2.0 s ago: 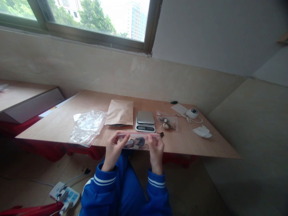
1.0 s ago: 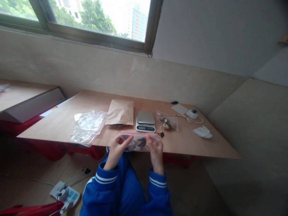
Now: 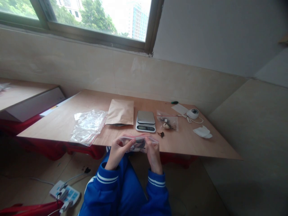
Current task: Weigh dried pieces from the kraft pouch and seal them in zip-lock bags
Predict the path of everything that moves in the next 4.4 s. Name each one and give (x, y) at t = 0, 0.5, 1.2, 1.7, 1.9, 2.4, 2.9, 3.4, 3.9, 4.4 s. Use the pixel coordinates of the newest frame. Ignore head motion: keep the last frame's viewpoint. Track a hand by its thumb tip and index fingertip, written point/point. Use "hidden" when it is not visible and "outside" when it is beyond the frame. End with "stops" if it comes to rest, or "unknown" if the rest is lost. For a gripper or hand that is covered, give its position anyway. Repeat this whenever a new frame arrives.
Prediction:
filled zip-lock bag: (137, 144) (137, 144) (138, 144) (137, 144) (137, 144) (137, 143) (136, 144) (154, 138) (166, 121) (163, 115)
left hand: (134, 140)/(134, 139) (133, 139)/(132, 137) (136, 141)/(135, 139) (137, 139)/(135, 139) (136, 139)/(135, 139) (137, 138)/(136, 141) (128, 133)/(133, 140) (113, 128)/(125, 131) (107, 129)/(115, 133) (102, 129)/(109, 132)
right hand: (145, 137)/(141, 137) (143, 138)/(142, 139) (143, 138)/(139, 138) (140, 138)/(140, 139) (139, 137)/(138, 138) (138, 137)/(138, 138) (149, 135)/(140, 140) (173, 133)/(163, 135) (175, 118)/(183, 117) (164, 121)/(166, 117)

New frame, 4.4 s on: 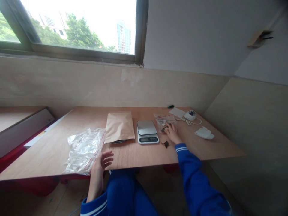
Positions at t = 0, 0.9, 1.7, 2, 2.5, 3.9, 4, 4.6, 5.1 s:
small dark dried piece: (166, 144) (148, 127) (149, 128) (149, 128) (149, 128) (149, 128) (149, 128) hidden hidden
handful of brown dried pieces: hidden hidden hidden hidden hidden (128, 140) (128, 140) (151, 132) (143, 130)
left hand: (104, 153)/(112, 153) (108, 156)/(110, 153) (118, 137)/(120, 132) (117, 135)/(117, 129) (120, 140)/(121, 134) (123, 137)/(124, 133) (123, 137)/(124, 133) (119, 139)/(121, 135) (118, 141)/(120, 138)
right hand: (166, 129)/(167, 124) (148, 127)/(146, 124) (121, 150)/(120, 139) (124, 147)/(122, 145) unknown

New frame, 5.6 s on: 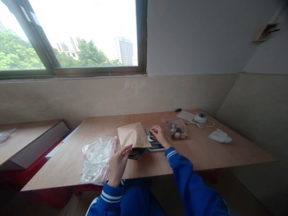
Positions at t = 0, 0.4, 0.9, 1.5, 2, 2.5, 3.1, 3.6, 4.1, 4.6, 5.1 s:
pale dried slice: hidden hidden hidden hidden hidden (146, 148) (160, 132) stops
left hand: (129, 149)/(131, 145) (130, 149)/(131, 146) (129, 149)/(131, 145) (127, 145)/(128, 142) (125, 146)/(126, 142) (123, 145)/(124, 142) (123, 147)/(124, 143) (123, 147)/(124, 144) (128, 150)/(129, 146) stops
right hand: (151, 129)/(150, 130) (154, 125)/(152, 126) (155, 130)/(151, 130) (138, 152)/(131, 153) (135, 154)/(133, 155) (152, 153)/(147, 148) (165, 138)/(160, 133) (155, 142)/(150, 138) (137, 155)/(131, 150) (138, 155)/(131, 151) (139, 157)/(133, 155)

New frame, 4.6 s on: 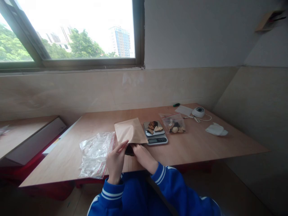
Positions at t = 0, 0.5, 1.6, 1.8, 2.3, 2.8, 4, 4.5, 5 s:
left hand: (126, 145)/(126, 141) (124, 145)/(125, 141) (121, 147)/(121, 144) (121, 147)/(121, 144) (122, 147)/(122, 144) (124, 149)/(126, 145) (126, 142)/(126, 137) (128, 139)/(128, 136) (131, 144)/(131, 139)
right hand: (136, 149)/(129, 146) (137, 151)/(131, 149) (153, 127)/(148, 127) (156, 125)/(152, 123) (157, 123)/(155, 122) (172, 132)/(166, 132) (164, 145)/(157, 147) (137, 150)/(131, 148) unknown

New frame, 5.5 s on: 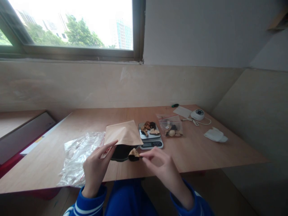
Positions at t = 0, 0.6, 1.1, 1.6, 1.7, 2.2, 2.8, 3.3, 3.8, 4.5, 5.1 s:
kraft paper pouch: (122, 137) (120, 138) (120, 139) (120, 140) (120, 140) (121, 140) (121, 140) (122, 139) (121, 139) (120, 131) (118, 132)
tan and dark dried slice: (134, 155) (151, 134) hidden hidden hidden hidden hidden hidden (151, 135) stops
dark dried slice: hidden hidden hidden hidden hidden hidden hidden hidden (163, 129) (175, 146) (176, 146)
left hand: (114, 147)/(114, 142) (110, 151)/(110, 145) (111, 153)/(112, 147) (111, 154)/(112, 148) (111, 154)/(112, 148) (112, 154)/(113, 148) (112, 154)/(113, 148) (113, 154)/(114, 148) (112, 155)/(113, 149) (107, 148)/(110, 141) (90, 153)/(89, 154)
right hand: (145, 157)/(141, 155) (157, 137)/(154, 136) (144, 126)/(141, 125) (144, 126)/(141, 125) (144, 127)/(141, 126) (143, 128)/(141, 128) (143, 129)/(145, 128) (143, 131)/(145, 130) (165, 127)/(164, 129) (183, 144)/(180, 143) (184, 144)/(180, 143)

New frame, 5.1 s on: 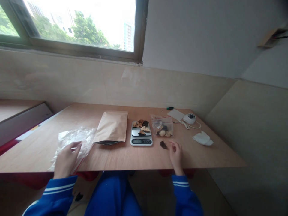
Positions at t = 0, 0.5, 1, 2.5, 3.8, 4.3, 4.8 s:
clear zip-lock bag: (77, 147) (129, 131) (121, 140) (127, 143) (131, 147) stops
left hand: (82, 144)/(82, 145) (124, 155)/(127, 146) (118, 155)/(118, 145) (124, 142)/(121, 140) (126, 144)/(124, 142) (125, 145)/(122, 142) (124, 145)/(122, 143)
right hand: (171, 144)/(168, 143) (127, 146)/(126, 143) (120, 154)/(120, 155) (143, 134)/(141, 131) (143, 125)/(140, 124) (135, 126)/(135, 121) (136, 122)/(137, 116)

